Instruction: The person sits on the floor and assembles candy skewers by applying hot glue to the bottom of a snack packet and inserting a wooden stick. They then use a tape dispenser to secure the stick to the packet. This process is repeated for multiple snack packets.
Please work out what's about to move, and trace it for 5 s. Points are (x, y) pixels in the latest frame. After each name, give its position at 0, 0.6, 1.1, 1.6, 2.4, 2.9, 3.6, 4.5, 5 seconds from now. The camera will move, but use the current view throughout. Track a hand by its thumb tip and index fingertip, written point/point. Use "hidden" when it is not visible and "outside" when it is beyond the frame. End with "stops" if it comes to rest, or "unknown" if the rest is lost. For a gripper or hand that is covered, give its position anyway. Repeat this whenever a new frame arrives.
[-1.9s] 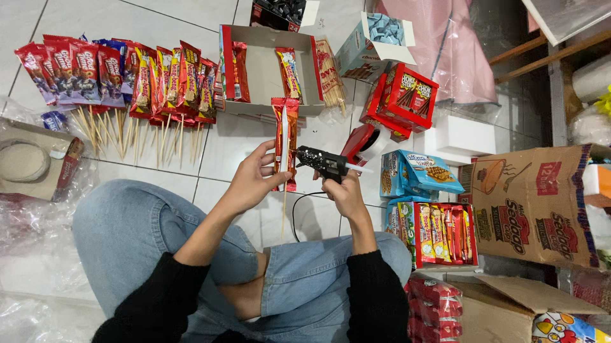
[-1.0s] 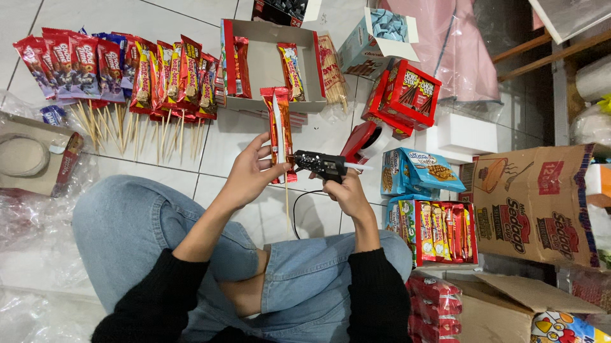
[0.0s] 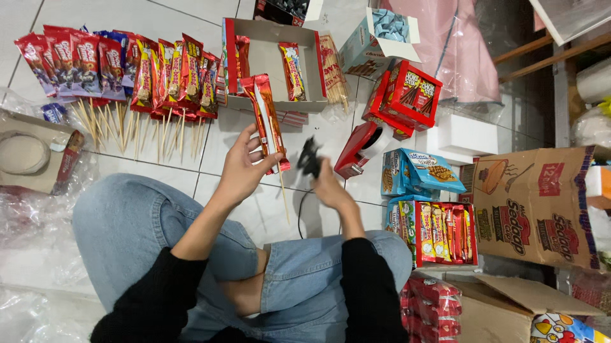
red and yellow snack packet: (266, 124) (258, 118) (261, 118) (255, 119) (261, 134) (257, 134) (277, 142) (277, 141) (285, 145)
wooden skewer: (284, 191) (284, 180) (290, 181) (286, 182) hidden hidden (285, 208) (285, 210) (281, 215)
black hot glue gun: (309, 158) (292, 192) stops
left hand: (281, 158)/(263, 124) (276, 151)/(253, 119) (254, 137)/(253, 122) (263, 134)/(257, 119) (276, 147)/(270, 139) (272, 144)/(266, 135) (286, 157)/(284, 144) (285, 155)/(283, 143) (291, 161)/(289, 147)
right hand: (311, 183)/(314, 163) (284, 183)/(272, 181) (285, 179)/(280, 178) (280, 182)/(277, 181) (274, 175)/(292, 172) (288, 165)/(292, 171) (358, 164)/(352, 168) (351, 171)/(348, 173) (343, 163)/(345, 163)

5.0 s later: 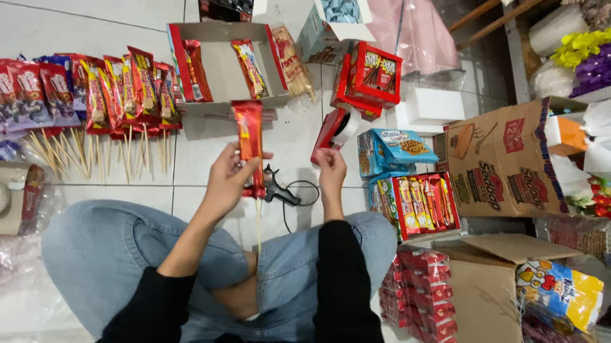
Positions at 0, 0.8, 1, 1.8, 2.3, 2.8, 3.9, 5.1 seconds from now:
red and yellow snack packet: (250, 148) (275, 172) (272, 169) (273, 167) (269, 162) (265, 160) (271, 171) (267, 159)
wooden skewer: (259, 217) (249, 238) (249, 236) (253, 234) (254, 229) (254, 229) (252, 238) (257, 232)
left hand: (259, 163)/(256, 149) (277, 188)/(278, 173) (277, 184)/(276, 169) (279, 182)/(281, 166) (273, 186)/(268, 157) (270, 183)/(267, 156) (275, 194)/(269, 158) (273, 185)/(260, 144)
right hand: (316, 155)/(319, 155) (281, 162)/(280, 158) (278, 159)/(280, 151) (310, 149)/(326, 133) (333, 153)/(335, 155) (328, 164)/(327, 165) (272, 176)/(272, 174) (282, 164)/(303, 139)

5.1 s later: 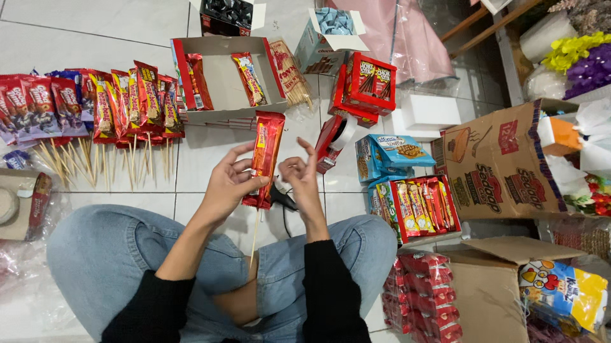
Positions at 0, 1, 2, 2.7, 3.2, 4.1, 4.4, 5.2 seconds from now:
red and yellow snack packet: (264, 158) (262, 148) (269, 157) (277, 169) (273, 158) (195, 99) (102, 72) (109, 103)
wooden skewer: (256, 229) (266, 220) (259, 229) (258, 239) (262, 229) hidden hidden hidden
left hand: (270, 183)/(258, 144) (268, 184)/(260, 142) (273, 196)/(269, 148) (273, 205)/(279, 161) (275, 199)/(276, 153) (214, 153)/(178, 93) (109, 94)/(92, 75) (236, 86)/(232, 73)
right hand: (280, 164)/(300, 140) (332, 164)/(329, 165) (291, 168)/(290, 162) (270, 191)/(268, 185) (270, 184)/(295, 135) (285, 166)/(306, 135) (278, 168)/(287, 145) (273, 166)/(274, 151)

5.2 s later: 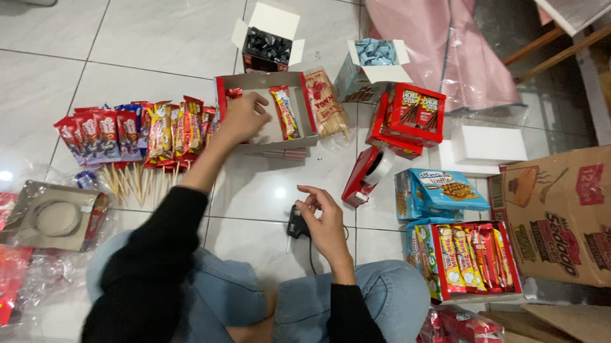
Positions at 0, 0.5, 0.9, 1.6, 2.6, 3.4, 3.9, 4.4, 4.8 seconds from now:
red and yellow snack packet: (285, 112) (285, 105) (267, 180) (262, 196) (295, 212) (298, 198) (285, 203) (293, 225) (280, 211)
left hand: (269, 120)/(268, 107) (298, 122)/(278, 116) (272, 201)/(268, 178) (269, 206)/(272, 191) (297, 236)/(290, 207) (270, 206)/(272, 199) (252, 203)/(255, 194) (261, 235)/(254, 216) (280, 236)/(273, 190)
right hand: (296, 204)/(298, 188) (305, 202)/(307, 187) (285, 212)/(301, 183) (266, 219)/(273, 209) (303, 204)/(311, 196) (333, 196)/(336, 197) (317, 207)/(315, 204) (327, 205)/(332, 191) (342, 158)/(326, 147)

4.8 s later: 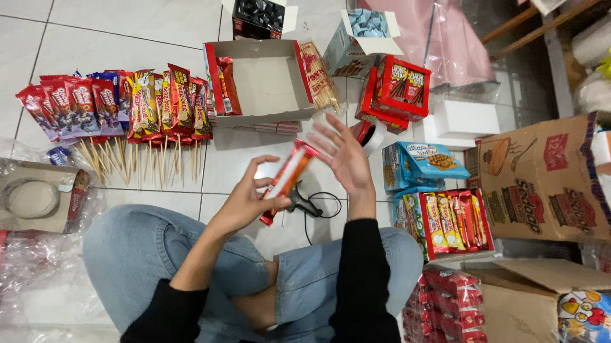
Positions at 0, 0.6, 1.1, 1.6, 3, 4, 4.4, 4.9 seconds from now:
black hot glue gun: (302, 203) (302, 203) (302, 203) (302, 203) (294, 198) (314, 165) stops
red and yellow snack packet: (288, 179) (267, 156) (265, 154) (251, 147) (251, 147) (268, 153) stops
wooden skewer: hidden hidden hidden (312, 210) (273, 218) stops
left hand: (290, 204)/(278, 159) (268, 169)/(271, 151) (267, 167)/(269, 149) (258, 160)/(243, 127) (264, 179)/(243, 131) (277, 186)/(265, 137) stops
right hand: (346, 126)/(328, 116) (344, 114)/(340, 109) (340, 116)/(341, 112) (309, 209)/(307, 209) (301, 217)/(313, 194) (303, 183)/(319, 196) (303, 187)/(315, 198) (307, 188)/(306, 191)

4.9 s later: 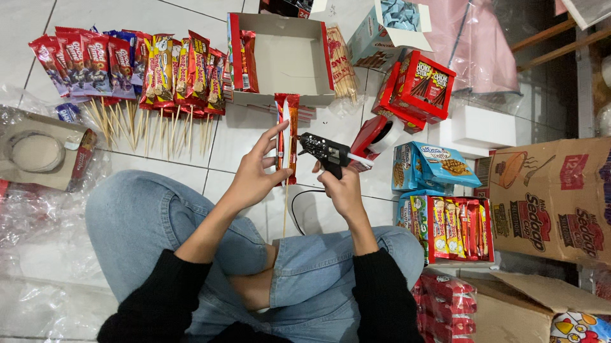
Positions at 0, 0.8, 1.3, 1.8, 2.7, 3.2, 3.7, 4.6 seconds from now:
black hot glue gun: (326, 152) (321, 161) (322, 161) (314, 159) (316, 162) (314, 162) (305, 169) (306, 170)
red and yellow snack packet: (286, 137) (280, 134) (278, 132) (264, 123) (268, 119) (266, 120) (261, 120) (259, 117)
wooden skewer: (285, 203) (288, 201) (287, 200) (292, 191) (291, 189) (289, 188) (288, 188) (290, 177)
left hand: (289, 172)/(288, 119) (289, 169)/(279, 115) (286, 166)/(274, 113) (279, 150)/(249, 101) (285, 166)/(259, 103) (282, 165)/(258, 103) (279, 163)/(249, 99) (270, 147)/(225, 95)
right hand: (318, 176)/(317, 178) (315, 178)/(322, 185) (320, 184)/(329, 189) (287, 188)/(297, 172) (303, 174)/(307, 165) (301, 175)/(305, 165) (314, 190)/(316, 170) (290, 179)/(285, 178)

